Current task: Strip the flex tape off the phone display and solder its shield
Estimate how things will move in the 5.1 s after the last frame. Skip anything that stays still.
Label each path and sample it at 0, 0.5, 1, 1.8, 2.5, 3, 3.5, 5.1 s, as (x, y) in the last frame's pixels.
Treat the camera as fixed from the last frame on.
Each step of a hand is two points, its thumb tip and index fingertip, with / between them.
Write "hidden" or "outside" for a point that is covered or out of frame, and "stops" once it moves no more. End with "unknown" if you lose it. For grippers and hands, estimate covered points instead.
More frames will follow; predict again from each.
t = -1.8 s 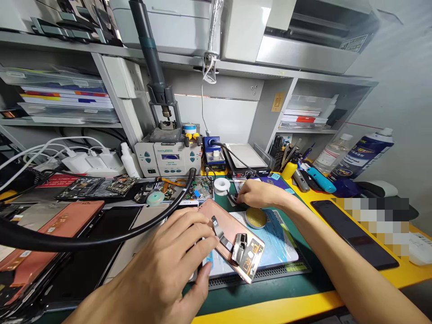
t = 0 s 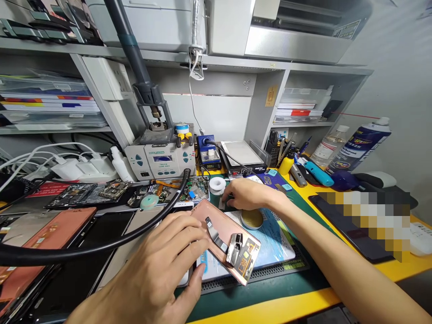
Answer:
pink phone display with flex cable: (225, 239) (226, 239) (226, 239) (226, 239) (221, 241) (216, 238) (219, 238) (226, 242)
metal tweezers: hidden hidden hidden (265, 153) (273, 156) (271, 173) (276, 163) (294, 167)
left hand: (196, 260)/(217, 251) (196, 258)/(217, 249) (196, 256)/(219, 251) (208, 257)/(218, 220) (208, 257)/(217, 232) (200, 256)/(209, 229) (202, 253)/(213, 225) (218, 238)/(227, 209)
right hand: (223, 207)/(224, 202) (223, 204)/(226, 200) (219, 204)/(222, 201) (268, 162)/(268, 164) (280, 159)/(280, 165) (271, 187)/(272, 185) (274, 168)/(274, 170) (292, 182)/(281, 174)

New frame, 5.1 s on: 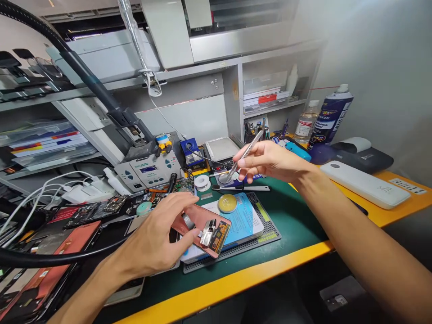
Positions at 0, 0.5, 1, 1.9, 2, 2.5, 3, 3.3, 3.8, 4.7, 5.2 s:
round tin of yellow flux: (227, 203) (227, 203) (227, 203) (196, 188) (187, 195) (180, 217) (179, 219) (180, 219) (178, 215) (171, 200) (176, 202)
metal tweezers: (246, 154) (244, 174) (243, 173) (249, 168) (249, 167) (224, 166) (214, 186) (215, 187) (214, 183) (221, 173) (219, 175)
right hand: (237, 167)/(236, 162) (237, 185)/(238, 182) (237, 181)/(238, 178) (244, 167)/(244, 167) (243, 170)/(244, 168) (215, 175)/(216, 172) (206, 199)/(203, 194) (206, 200)/(204, 198) (206, 193)/(205, 188) (215, 176)/(214, 175) (215, 177)/(213, 175)

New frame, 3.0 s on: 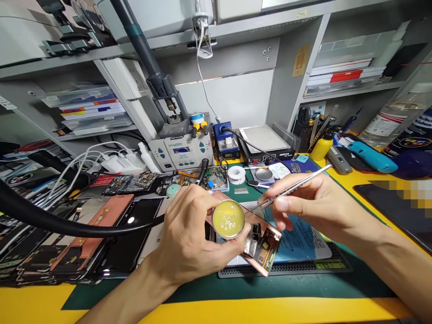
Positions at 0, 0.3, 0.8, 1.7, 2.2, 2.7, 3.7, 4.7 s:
round tin of yellow flux: (228, 220) (229, 220) (225, 214) (217, 192) (221, 196) (231, 213) (233, 218) (234, 220)
metal tweezers: (290, 189) (290, 190) (289, 184) (291, 170) (287, 173) (287, 179) (286, 187) (289, 188)
left hand: (237, 222)/(227, 208) (240, 223)/(230, 207) (236, 218)/(226, 201) (232, 203)/(223, 176) (235, 214)/(227, 181) (238, 221)/(233, 198) (239, 226)/(234, 203) (239, 228)/(236, 206)
right hand: (274, 204)/(268, 196) (274, 206)/(268, 201) (277, 196)/(270, 188) (283, 173)/(277, 171) (282, 174)/(276, 171) (278, 190)/(271, 184) (273, 203)/(265, 195) (276, 204)/(270, 198)

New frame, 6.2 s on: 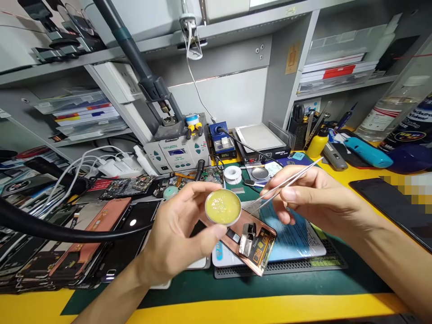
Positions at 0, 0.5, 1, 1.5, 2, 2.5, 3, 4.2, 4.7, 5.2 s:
round tin of yellow flux: (223, 208) (206, 204) (212, 218) (215, 220) (217, 224) (219, 203) (222, 209) (225, 216) stops
metal tweezers: (285, 184) (282, 184) (288, 197) (289, 203) (288, 205) (300, 179) (310, 186) (304, 196) stops
left hand: (225, 224)/(221, 190) (190, 189)/(225, 194) (203, 191)/(237, 210) (211, 188)/(240, 221) (213, 189)/(241, 221) (204, 193)/(230, 188) (228, 232)/(218, 188) (223, 241)/(218, 200) stops
right hand: (285, 195)/(273, 186) (281, 195)/(270, 183) (259, 218)/(258, 204) (254, 220)/(254, 213) (252, 221)/(248, 213) (277, 190)/(275, 181) (275, 201)/(276, 190) (272, 214)/(274, 204) stops

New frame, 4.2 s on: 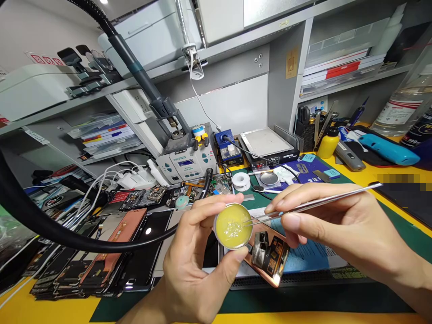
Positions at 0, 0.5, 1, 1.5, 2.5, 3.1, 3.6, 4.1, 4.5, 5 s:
metal tweezers: (311, 204) (309, 204) (308, 204) (306, 205) (300, 207) (301, 207) (297, 206) (295, 206) stops
left hand: (234, 251)/(225, 211) (236, 251)/(226, 211) (237, 251)/(225, 213) (237, 254)/(223, 214) (245, 254)/(219, 226) (241, 251)/(219, 224) stops
right hand: (280, 224)/(280, 214) (281, 222)/(281, 213) (282, 225)/(282, 213) (282, 227)/(280, 216) (280, 226)/(279, 215) (280, 224)/(278, 216) (278, 221)/(277, 216) (277, 221)/(277, 217) stops

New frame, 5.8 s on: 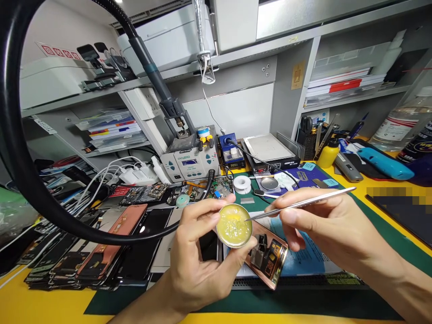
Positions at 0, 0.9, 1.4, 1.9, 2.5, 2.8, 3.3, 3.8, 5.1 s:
pink phone display with flex cable: (263, 253) (263, 253) (263, 253) (263, 253) (263, 253) (263, 253) (263, 253) (263, 253) (245, 237)
round tin of yellow flux: (234, 226) (232, 226) (234, 227) (236, 228) (236, 222) (241, 219) (278, 220) (315, 227) (316, 234)
metal tweezers: (300, 203) (302, 205) (300, 207) (298, 208) (309, 194) (327, 176) (323, 162) (329, 154) (335, 172)
left hand: (241, 243)/(226, 216) (238, 240)/(225, 215) (239, 241)/(226, 216) (241, 244)/(228, 217) (241, 237)/(230, 210) (240, 230)/(231, 197) (278, 221)/(267, 200) (313, 231)/(301, 207) (221, 220)/(220, 230)
right hand: (281, 214)/(276, 207) (285, 223)/(280, 210) (281, 224)/(277, 210) (281, 223)/(278, 212) (287, 207)/(285, 195) (314, 174)/(305, 174) (329, 142)/(318, 149) (340, 138)/(322, 140) (308, 171)/(309, 176)

